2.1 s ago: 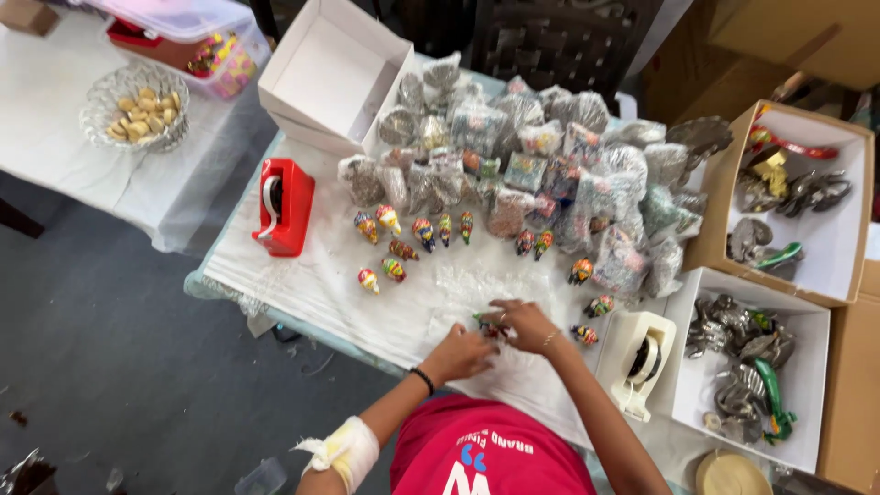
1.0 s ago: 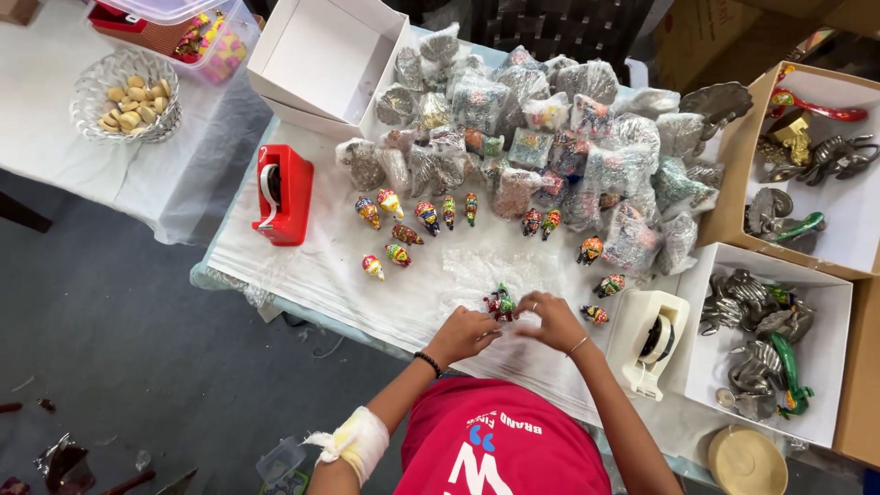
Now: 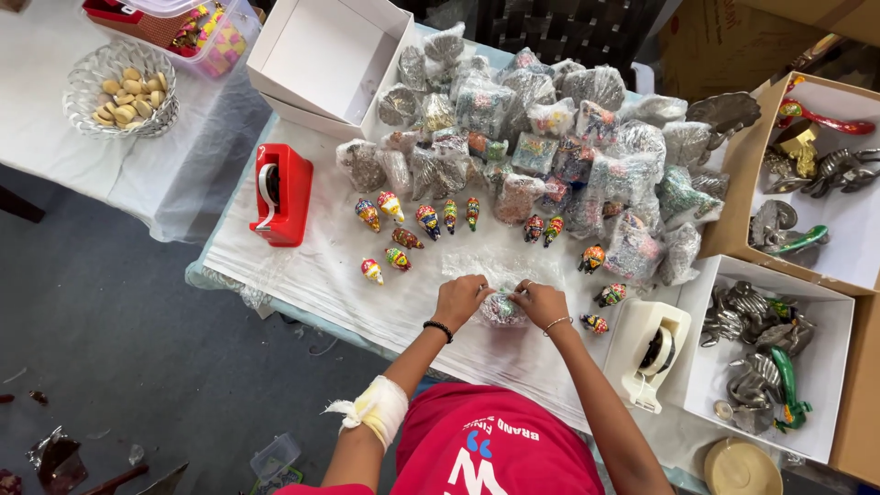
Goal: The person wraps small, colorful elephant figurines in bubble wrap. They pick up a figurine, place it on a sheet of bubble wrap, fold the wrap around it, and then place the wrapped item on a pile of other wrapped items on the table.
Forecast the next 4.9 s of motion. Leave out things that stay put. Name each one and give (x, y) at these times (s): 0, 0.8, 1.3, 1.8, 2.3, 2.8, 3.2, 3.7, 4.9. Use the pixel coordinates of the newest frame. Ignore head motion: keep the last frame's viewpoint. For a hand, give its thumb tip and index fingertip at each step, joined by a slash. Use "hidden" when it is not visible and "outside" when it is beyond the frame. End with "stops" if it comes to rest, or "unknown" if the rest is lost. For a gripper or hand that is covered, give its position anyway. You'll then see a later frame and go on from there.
small green and red elephant figurine: (503, 308) (501, 304) (502, 309) (504, 308) (508, 311) (504, 314) (510, 310) (519, 296) (519, 293)
clear bubble wrap sheet: (502, 292) (496, 296) (493, 295) (499, 301) (505, 303) (507, 313) (523, 313) (531, 297) (522, 293)
left hand: (494, 290)/(484, 289) (498, 322)/(503, 297) (493, 316)/(493, 304) (490, 324)/(494, 321) (488, 335)/(499, 329) (498, 330)/(514, 305) (506, 324)/(513, 292) (521, 312)/(514, 291) (521, 307)/(511, 298)
right hand: (509, 296)/(519, 291) (509, 280)/(504, 262) (518, 317)/(504, 304) (518, 337)/(501, 321) (521, 346)/(504, 332) (649, 400)/(654, 387) (660, 394)/(646, 392) (650, 420)/(645, 419) (538, 288)/(528, 305)

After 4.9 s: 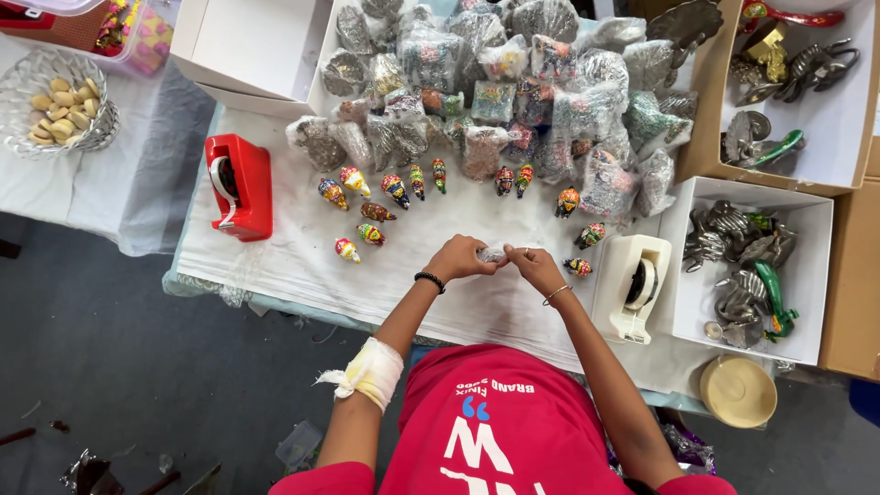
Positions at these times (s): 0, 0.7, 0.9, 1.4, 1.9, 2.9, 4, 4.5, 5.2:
left hand: (494, 269)/(484, 261) (495, 267)/(482, 262) (495, 263)/(481, 261) (487, 263)/(477, 265) (471, 243)/(482, 245) (463, 285)/(470, 264) (479, 268)/(479, 257) (493, 249)/(480, 244) (504, 268)/(496, 246)
right hand: (507, 247)/(501, 265) (500, 257)/(515, 268) (500, 255)/(520, 267) (496, 256)/(503, 258) (501, 242)/(500, 247) (501, 237)/(498, 236) (504, 265)/(510, 266) (507, 246)/(512, 248) (509, 256)/(510, 249)

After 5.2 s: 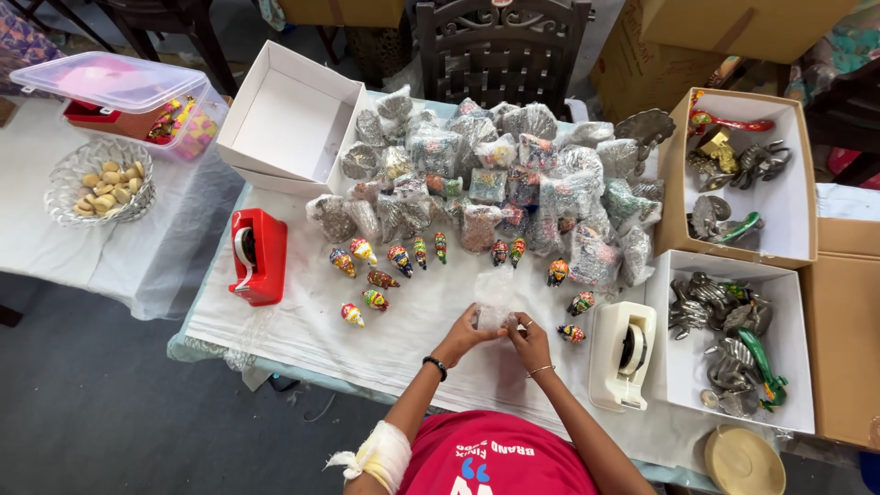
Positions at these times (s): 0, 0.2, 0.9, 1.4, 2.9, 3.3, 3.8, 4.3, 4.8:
clear bubble wrap sheet: (495, 302) (496, 301) (507, 325) (503, 337) (500, 325) (496, 327) (495, 340) stops
left hand: (503, 330)/(495, 310) (505, 329)/(499, 315) (503, 351)/(507, 337) (494, 331)/(502, 327) (479, 316)/(485, 313) (497, 341)/(500, 312) (496, 350)/(500, 332) stops
right hand: (507, 321)/(508, 315) (512, 322)/(515, 317) (545, 305)/(525, 289) (495, 337)/(484, 319) (502, 336)/(498, 310) (501, 335)/(496, 318) (574, 360)/(572, 349) (638, 382)/(623, 383) (644, 406)/(633, 409)

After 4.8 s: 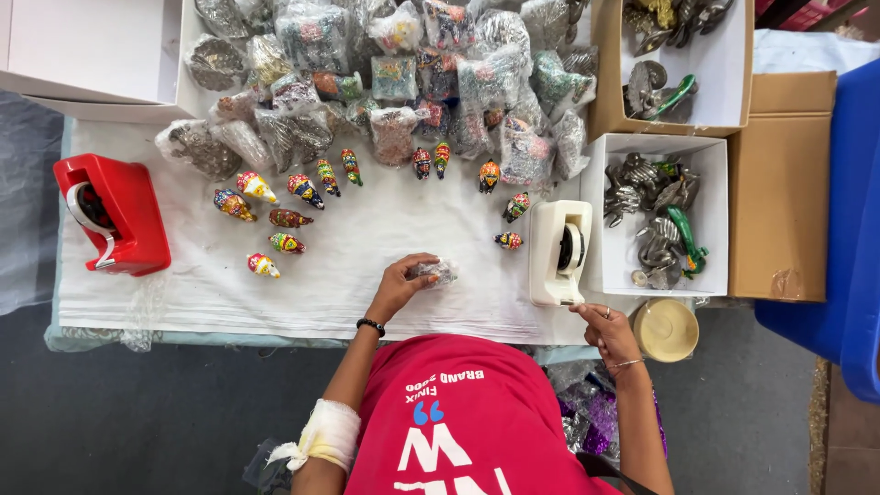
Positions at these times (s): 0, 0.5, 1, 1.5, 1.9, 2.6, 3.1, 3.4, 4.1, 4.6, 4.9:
clear bubble wrap sheet: (435, 271) (434, 268) (434, 271) (432, 269) (435, 270) (433, 274) (436, 272) (437, 265) (420, 247) (357, 157) (288, 59)
left hand: (435, 281)/(437, 264) (436, 277)/(436, 262) (437, 278)/(437, 262) (435, 278)/(435, 263) (437, 282)/(435, 267) (436, 284)/(437, 272) (435, 283)/(435, 270) (436, 278)/(429, 267) (404, 255)/(399, 230) (330, 169)/(341, 160) (284, 71)/(271, 49)
right hand: (583, 307)/(573, 311) (571, 319)/(564, 321) (570, 311)/(561, 321) (572, 318)/(583, 321) (509, 289)/(495, 304) (442, 261)/(448, 273) (444, 262)/(455, 279) (445, 277)/(462, 283) (468, 245)/(461, 269) (422, 252)/(434, 232) (396, 243)/(402, 208)

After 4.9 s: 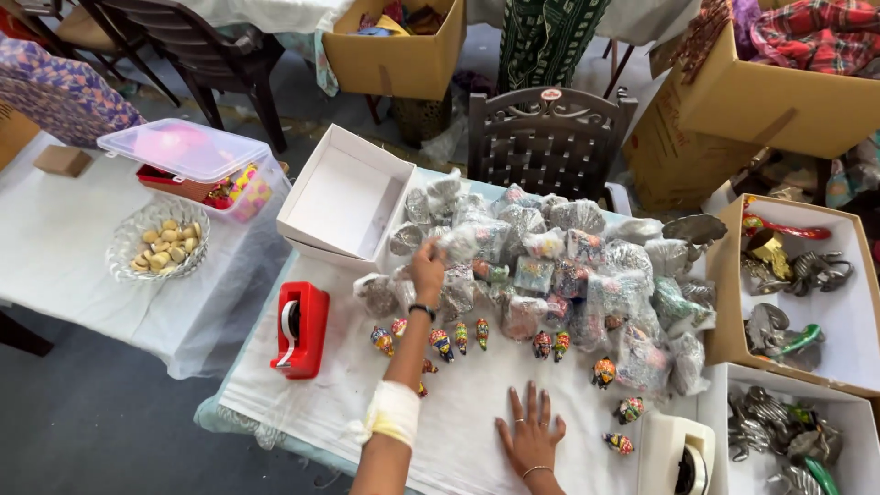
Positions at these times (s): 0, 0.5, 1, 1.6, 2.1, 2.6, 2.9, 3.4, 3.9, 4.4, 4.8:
clear bubble wrap sheet: (454, 246) (442, 239) (450, 229) (497, 229) (510, 244) (509, 233) (506, 229) (497, 234) (511, 242) (520, 249) (520, 250)
left hand: (448, 253)/(444, 238) (433, 244)/(432, 229) (442, 243)/(448, 224) (481, 228)/(489, 220) (497, 244)/(508, 241) (500, 238)/(502, 244) (498, 243)/(508, 243) (495, 235)/(490, 229) (535, 243)/(510, 247) (534, 250)/(504, 231) (527, 252)/(508, 232)
right hand: (498, 420)/(512, 387) (498, 411)/(513, 381) (498, 412)/(513, 383) (496, 410)/(511, 381) (496, 411)/(511, 380) (496, 410)/(511, 379) (497, 412)/(512, 382) (499, 413)/(513, 382) (518, 426)/(522, 403) (507, 414)/(518, 378) (504, 412)/(517, 380)

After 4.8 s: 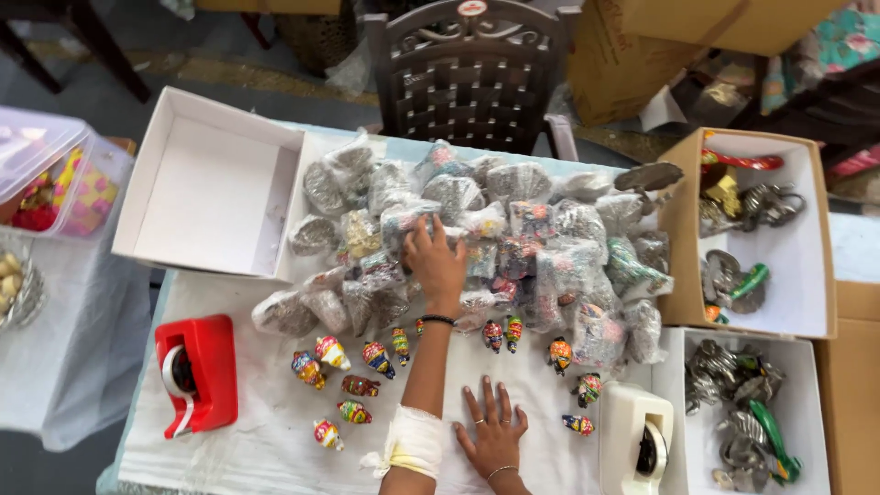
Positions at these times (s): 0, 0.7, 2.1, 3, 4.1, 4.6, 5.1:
small dark multicolored elephant figurine: (577, 425) (577, 425) (577, 425) (577, 425) (570, 452) hidden hidden
left hand: (460, 240)/(434, 217) (470, 434)/(473, 418) (474, 494)/(470, 430) outside/(476, 433) (564, 447)/(563, 439) outside outside
right hand: (458, 422)/(468, 386) (481, 425)/(483, 393) (728, 399)/(727, 388) (748, 288)/(747, 273) outside outside outside

